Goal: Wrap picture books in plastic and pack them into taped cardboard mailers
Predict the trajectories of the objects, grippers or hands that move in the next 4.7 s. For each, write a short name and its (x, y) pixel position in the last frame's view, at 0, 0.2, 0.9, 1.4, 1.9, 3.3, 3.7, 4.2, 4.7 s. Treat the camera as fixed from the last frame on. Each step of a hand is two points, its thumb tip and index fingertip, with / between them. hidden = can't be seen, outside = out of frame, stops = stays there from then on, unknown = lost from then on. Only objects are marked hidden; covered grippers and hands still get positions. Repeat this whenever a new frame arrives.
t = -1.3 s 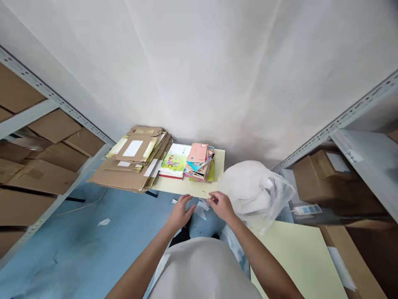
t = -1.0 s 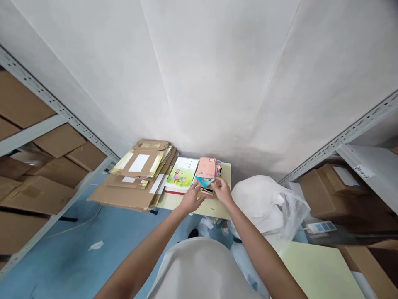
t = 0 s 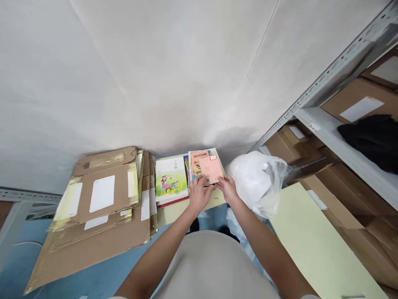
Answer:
small pink picture book: (211, 170) (220, 168) (314, 220) (363, 265) (368, 262) outside outside outside outside
left hand: (212, 187)/(208, 178) (222, 182)/(219, 174) (313, 224)/(304, 214) (355, 258)/(340, 248) (342, 248)/(330, 242) (368, 259)/(356, 257) (379, 273)/(366, 268) (387, 277)/(368, 269) (384, 267)/(365, 262)
right hand: (219, 177)/(221, 178) (229, 181)/(231, 183) (303, 237)/(301, 227) (393, 272)/(372, 260) outside/(386, 268) outside outside outside outside

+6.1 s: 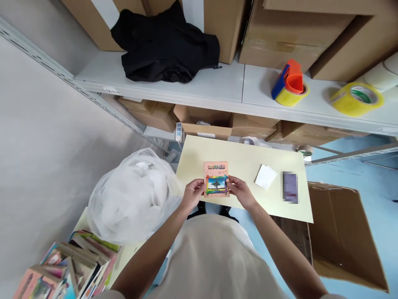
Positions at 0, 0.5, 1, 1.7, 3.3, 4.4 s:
small pink picture book: (216, 179) (194, 154) (192, 147) stops
orange and blue tape dispenser: (290, 84) (290, 84) (290, 84) (290, 84) (296, 90) (251, 185)
right hand: (228, 182)/(223, 176) (200, 159)/(200, 155) (198, 152)/(198, 149) (203, 170)/(205, 165) unknown

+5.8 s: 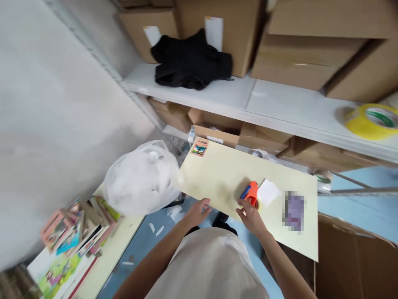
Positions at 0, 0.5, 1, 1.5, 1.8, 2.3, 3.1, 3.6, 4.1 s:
translucent white wrapping sheet: hidden hidden hidden (139, 186) (138, 183) (122, 186) (193, 184) (203, 182) (206, 182)
left hand: (210, 210)/(211, 202) (149, 220)/(153, 211) (139, 212)/(138, 204) (124, 192)/(115, 188) (110, 182)/(112, 182) (96, 184)/(92, 168) (160, 166)/(165, 163) (185, 162)/(189, 163) (197, 167)/(201, 162)
right hand: (238, 209)/(236, 200) (172, 209)/(169, 204) (149, 200)/(141, 201) (126, 182)/(124, 184) (123, 167)/(124, 161) (99, 178)/(94, 171) (227, 189)/(227, 187) (232, 200)/(236, 189) (225, 203)/(229, 187)

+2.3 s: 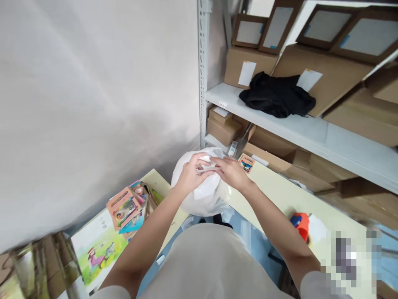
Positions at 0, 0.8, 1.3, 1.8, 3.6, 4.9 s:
small pink picture book: (246, 164) (246, 164) (246, 164) (246, 164) (246, 166) (271, 213)
translucent white wrapping sheet: (207, 181) (257, 198) (252, 198) (251, 199) (240, 198) (240, 198)
left hand: (212, 173)/(208, 158) (238, 173)/(239, 170) (247, 174)/(248, 176) (255, 183)/(256, 178) (242, 167)/(241, 169) (265, 223)/(268, 217)
right hand: (215, 169)/(209, 162) (315, 213)/(306, 211) (290, 225)/(294, 215) (276, 227)/(281, 212) (251, 171)/(249, 170) (275, 233)/(283, 229)

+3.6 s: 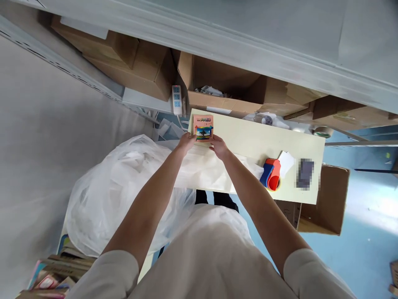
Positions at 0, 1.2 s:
small pink picture book: (203, 129) (243, 173)
left hand: (197, 136)/(198, 137) (238, 189)/(241, 180)
right hand: (210, 138)/(208, 135) (249, 191)/(255, 182)

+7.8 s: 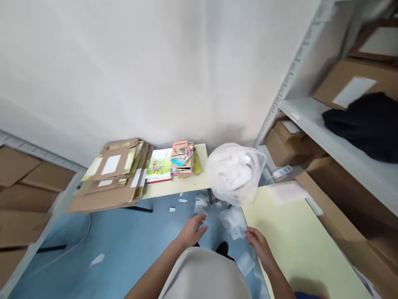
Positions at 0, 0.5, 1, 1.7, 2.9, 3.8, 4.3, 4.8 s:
brown cardboard mailer with white label: (112, 162) (112, 162) (109, 164) (105, 166) (163, 219) (302, 250) (297, 239) (311, 256)
left hand: (207, 227)/(208, 218) (143, 201)/(147, 198) (99, 172)/(106, 173) unknown
right hand: (248, 233)/(246, 231) (169, 200)/(172, 198) (128, 173)/(134, 168) (113, 173)/(120, 171) (203, 218)/(211, 214) outside (319, 268)/(340, 284) unknown

